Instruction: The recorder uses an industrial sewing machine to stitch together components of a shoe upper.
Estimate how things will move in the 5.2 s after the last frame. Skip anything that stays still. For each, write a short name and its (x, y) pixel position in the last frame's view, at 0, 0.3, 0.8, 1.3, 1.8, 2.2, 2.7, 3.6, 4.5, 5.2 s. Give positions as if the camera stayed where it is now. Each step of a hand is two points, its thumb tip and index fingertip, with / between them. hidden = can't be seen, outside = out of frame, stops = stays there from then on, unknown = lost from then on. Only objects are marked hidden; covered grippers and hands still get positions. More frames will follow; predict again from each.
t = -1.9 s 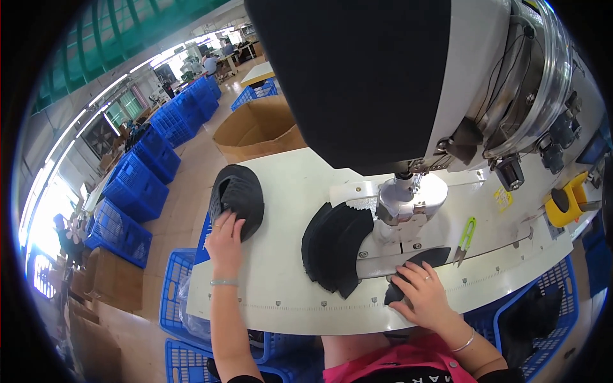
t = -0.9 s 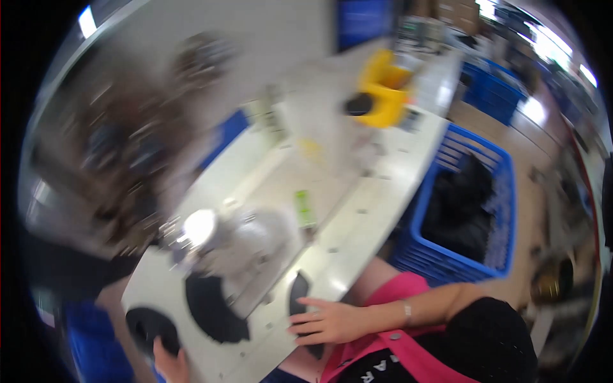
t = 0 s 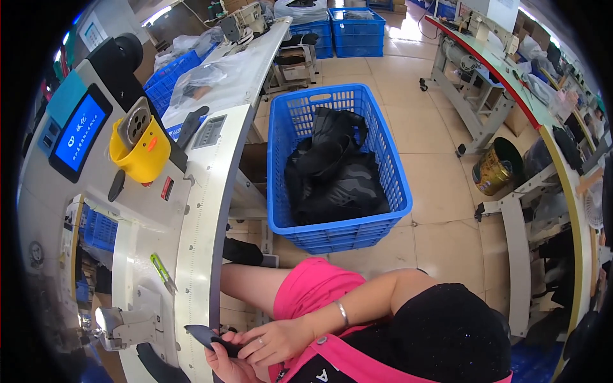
small curved black fabric piece: (215, 341) (214, 344) (231, 345) (241, 345) (258, 333) (269, 316) (262, 322) hidden (263, 302) (305, 298)
stack of black shoe uppers: (323, 159) (323, 159) (323, 159) (323, 159) (323, 159) (329, 171) (331, 166) (311, 271) (298, 271) (298, 235)
left hand: (216, 345)/(212, 327) (195, 344)/(204, 337) (234, 339)/(238, 335) (241, 339)/(251, 341) (265, 327)/(270, 330) (278, 316)/(280, 315) (276, 319)/(271, 312) (228, 301)/(248, 275) (283, 310)/(274, 288) (312, 301)/(304, 293)
right hand: (269, 367)/(264, 365) (277, 348)/(272, 346) (275, 346)/(265, 342) (282, 348)/(277, 344) (326, 163)/(349, 142) (344, 168)/(367, 154) (349, 148)/(346, 144) (271, 238)/(283, 225) (335, 185)/(336, 180) (308, 213)/(300, 237)

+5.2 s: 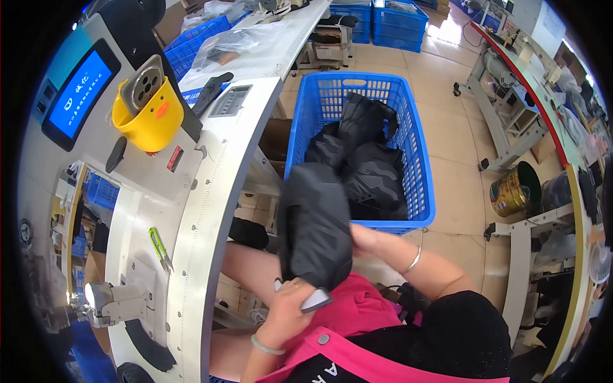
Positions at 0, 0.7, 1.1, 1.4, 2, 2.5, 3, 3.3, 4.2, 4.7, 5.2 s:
small curved black fabric piece: (312, 300) (267, 288) (236, 291) (234, 294) (239, 294) (216, 290) hidden hidden (267, 280) (265, 277) (274, 284)
stack of black shoe uppers: (315, 228) (300, 237) (282, 253) (279, 254) (283, 255) (272, 264) (288, 253) (294, 259) (306, 258) (301, 262) (310, 259)
bundle of black patterned shoe uppers: (372, 178) (372, 178) (372, 178) (365, 186) (363, 193) (350, 181) (353, 218) (328, 240) (341, 244) (310, 266) (330, 262)
left hand: (318, 302)/(312, 292) (295, 297)/(283, 280) (264, 302)/(249, 274) (264, 305)/(250, 278) (270, 305)/(256, 278) (243, 317)/(232, 272) (250, 267)/(262, 250) (262, 274)/(275, 258) (292, 288)/(285, 264) (280, 287)/(283, 266) (301, 299)/(294, 272)
right hand: (331, 207)/(317, 230) (301, 260)/(288, 242) (334, 207)/(336, 189) (359, 192)/(352, 171) (335, 216)/(334, 203) (377, 192)/(380, 181) (369, 233)/(354, 232) (358, 260)/(333, 257) (323, 257)/(323, 254) (306, 272)/(294, 272) (347, 189)/(347, 197)

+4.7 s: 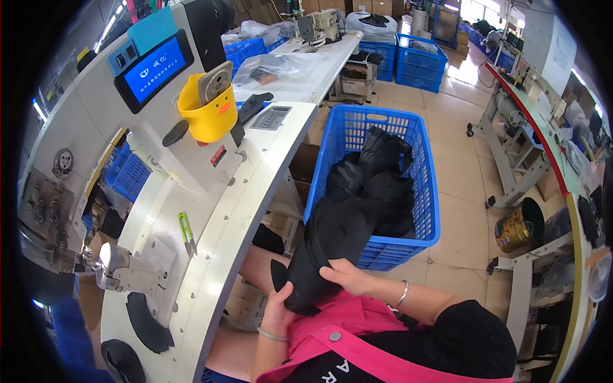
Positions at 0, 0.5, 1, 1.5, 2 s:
small curved black fabric piece: (280, 276) (289, 281) (295, 284) (342, 296) (354, 290)
stack of black shoe uppers: (316, 262) (325, 260) (330, 264) (367, 252) (385, 225)
bundle of black patterned shoe uppers: (342, 230) (353, 237) (366, 243) hidden hidden
left hand: (293, 285)/(297, 269) (312, 297)/(307, 274) (316, 302)/(314, 278) (346, 309)/(345, 292) (349, 295)/(356, 288)
right hand: (320, 270)/(309, 272) (362, 205)/(361, 214) (355, 228)/(367, 230) (383, 201)/(375, 200) (411, 169)/(403, 164)

